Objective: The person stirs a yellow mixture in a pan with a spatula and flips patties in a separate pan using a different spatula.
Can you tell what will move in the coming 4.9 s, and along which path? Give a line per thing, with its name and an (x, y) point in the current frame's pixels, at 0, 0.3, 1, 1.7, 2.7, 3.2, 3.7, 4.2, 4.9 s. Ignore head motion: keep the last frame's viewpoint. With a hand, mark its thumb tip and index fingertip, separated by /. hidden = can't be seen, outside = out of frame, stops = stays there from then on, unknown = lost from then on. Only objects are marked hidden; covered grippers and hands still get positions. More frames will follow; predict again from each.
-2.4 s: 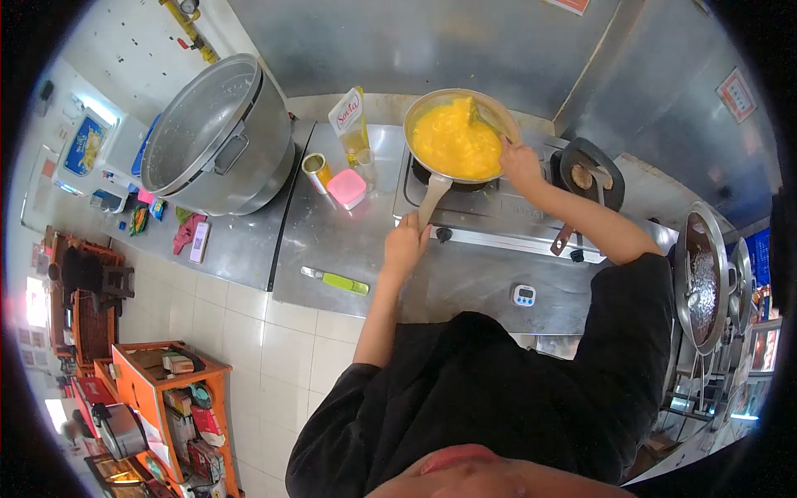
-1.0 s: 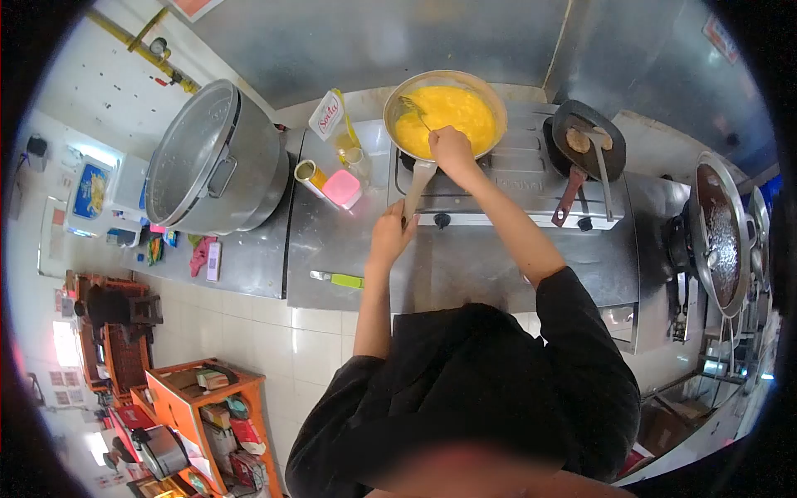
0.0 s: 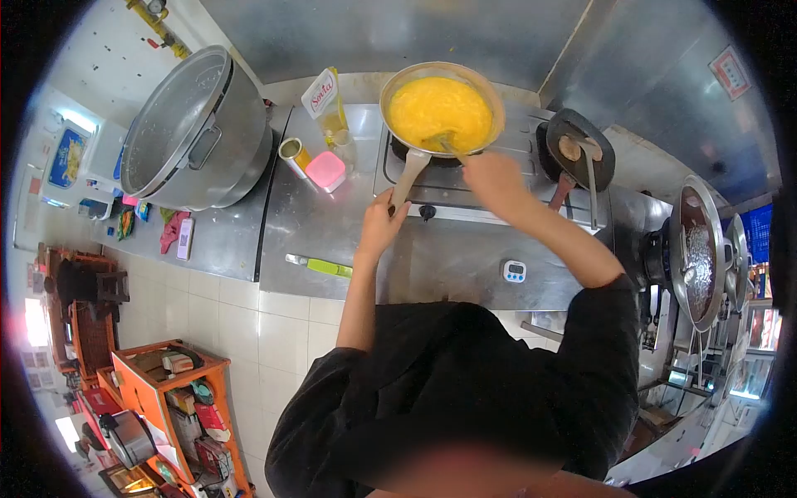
metal stirring spatula: (453, 151) (435, 120) (480, 145) (437, 113) (454, 122) (442, 146) (460, 153) (461, 134) (461, 134)
grey slotted turner: (590, 174) (590, 174) (590, 174) (590, 174) (590, 174) (590, 174) (590, 174) (590, 174) (615, 146)
left hand: (408, 199)/(396, 185) (408, 201)/(398, 188) (406, 199)/(393, 184) (405, 200)/(393, 187) (404, 201)/(393, 185) (405, 203)/(398, 187) (407, 203)/(398, 188) (412, 202)/(399, 185) (556, 237)/(560, 224)
right hand: (469, 168)/(475, 169) (447, 142)/(448, 144) (522, 148)/(533, 155) (450, 127)/(456, 130) (454, 142)/(464, 143) (463, 164)/(463, 157) (458, 179)/(469, 180) (535, 171)/(550, 153) (627, 178)/(634, 153)

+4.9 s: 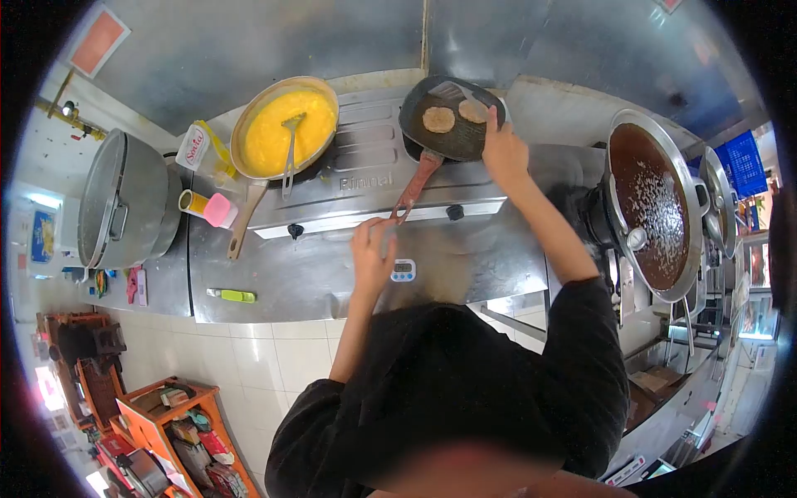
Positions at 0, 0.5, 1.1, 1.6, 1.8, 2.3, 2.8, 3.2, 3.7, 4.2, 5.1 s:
grey slotted turner: (471, 100) (462, 116) (448, 122) (449, 123) (455, 119) (483, 114) (482, 114) (482, 113) (489, 100) (496, 97) (482, 126)
left hand: (393, 235)/(392, 219) (414, 209)/(404, 183) stops
right hand: (497, 135)/(498, 100) (490, 119)/(490, 121) (476, 125)/(471, 116) (475, 133)/(469, 119) (490, 121)/(488, 111) (506, 123)/(504, 116) (511, 132)/(503, 115) (513, 132)/(505, 113) (525, 111)/(518, 101) (527, 121)/(521, 103) (503, 149)/(499, 144)

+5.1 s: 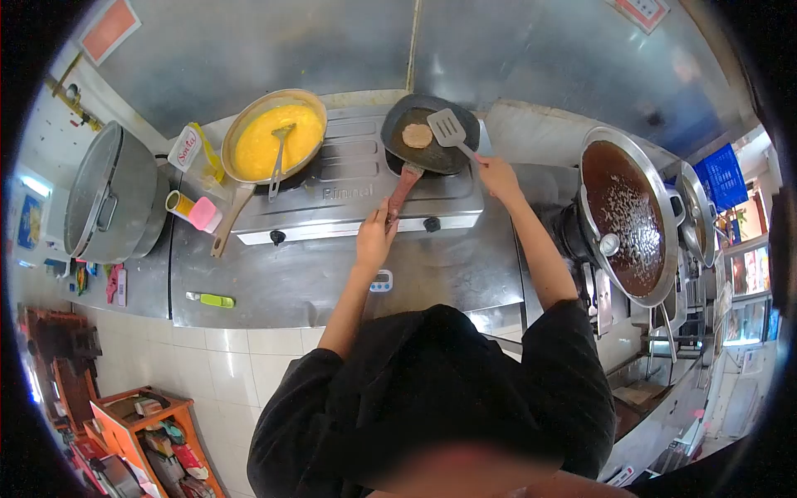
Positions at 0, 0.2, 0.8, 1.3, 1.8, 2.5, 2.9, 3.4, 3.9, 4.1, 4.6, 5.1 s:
grey slotted turner: (460, 142) (458, 139) (452, 128) (453, 130) (424, 136) (416, 140) (417, 140) (418, 140) (438, 136) (453, 139) (450, 154) (449, 154)
left hand: (395, 218)/(387, 194) (396, 219)/(387, 194) (398, 219)/(388, 195) (399, 219)/(389, 196) (397, 219)/(387, 195) (395, 221)/(382, 201) (396, 225)/(382, 201) (395, 227)/(382, 203) (400, 222)/(390, 199) (399, 221)/(387, 197) (398, 222)/(385, 198) (366, 239)/(338, 213)
right hand: (479, 162)/(475, 158) (478, 149)/(476, 144) (472, 128)/(469, 122) (473, 130)/(470, 125) (442, 137)/(440, 128) (437, 158)/(430, 145) (436, 162)/(436, 151) (439, 160)/(440, 157) (460, 151)/(458, 134) (469, 155)/(462, 146) (458, 196)/(477, 163) (357, 208)/(356, 179)

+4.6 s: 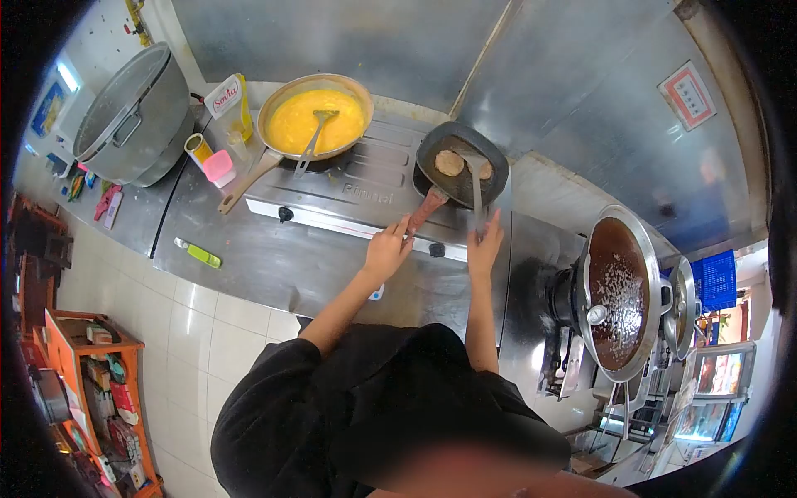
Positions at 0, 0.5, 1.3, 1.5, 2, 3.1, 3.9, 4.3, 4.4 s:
metal stirring spatula: (313, 139) (313, 139) (313, 122) (301, 140) hidden (290, 149) (303, 146) (279, 153) (296, 142)
left hand: (411, 238)/(407, 212) (379, 244)/(360, 212) (247, 197)/(238, 174) (245, 196)/(237, 175) (240, 201)/(242, 183) (245, 189)/(239, 170) stops
right hand: (474, 231)/(501, 207) (384, 213)/(393, 185) (322, 129)/(328, 131) (321, 144)/(326, 149) (298, 159)/(301, 157) (317, 147)/(316, 145) (313, 164)/(319, 169) (289, 151)/(303, 154) (300, 150)/(310, 152)

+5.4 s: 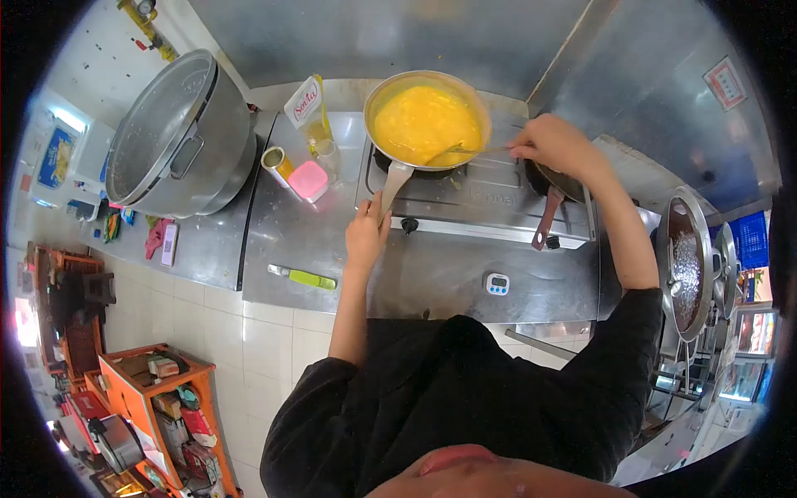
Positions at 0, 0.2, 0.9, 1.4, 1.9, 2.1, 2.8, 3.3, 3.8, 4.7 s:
metal stirring spatula: (471, 151) (465, 163) (435, 122) (434, 170) (411, 136) (427, 125) (424, 122) (421, 120) (437, 176) (437, 130)
beige frying pan with yellow mixture: (427, 121) (428, 120) (415, 122) (403, 135) (412, 138) (414, 140) (416, 128) (417, 130) (409, 139) (407, 138)
left hand: (388, 210)/(380, 190) (389, 211)/(381, 189) (385, 213)/(373, 192) (387, 217)/(372, 196) (388, 216)/(374, 197) (387, 217)/(372, 198) (383, 216)/(378, 207) (387, 218)/(374, 203) (384, 217)/(370, 198) (383, 216)/(370, 195)
right hand: (520, 150)/(521, 144) (503, 168)/(504, 163) (438, 141)/(440, 144) (475, 181)/(482, 176) (426, 150)/(433, 147) (435, 136)/(442, 137) (477, 189)/(489, 188) (425, 137)/(432, 136) (470, 176)/(470, 164) (451, 140)/(456, 141)

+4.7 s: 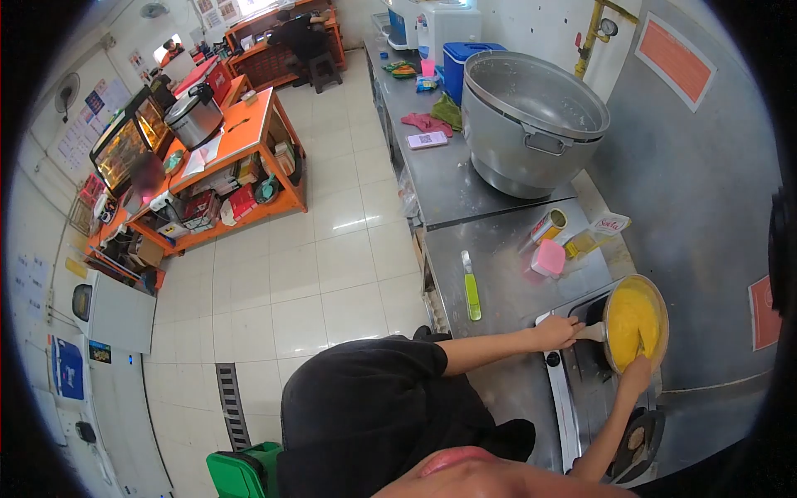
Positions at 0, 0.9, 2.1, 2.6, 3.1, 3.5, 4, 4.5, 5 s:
metal stirring spatula: (640, 342) (634, 331) (635, 365) (625, 331) (630, 374) (613, 328) (645, 352) (637, 384) (647, 330)
right hand: (639, 356)/(637, 360) (632, 342)/(630, 348) (644, 372)/(650, 373) (623, 352)/(630, 354) (651, 398)/(656, 397) (610, 342)/(613, 345) (638, 371)/(636, 373) (644, 406)/(646, 409) (640, 348)/(637, 349)

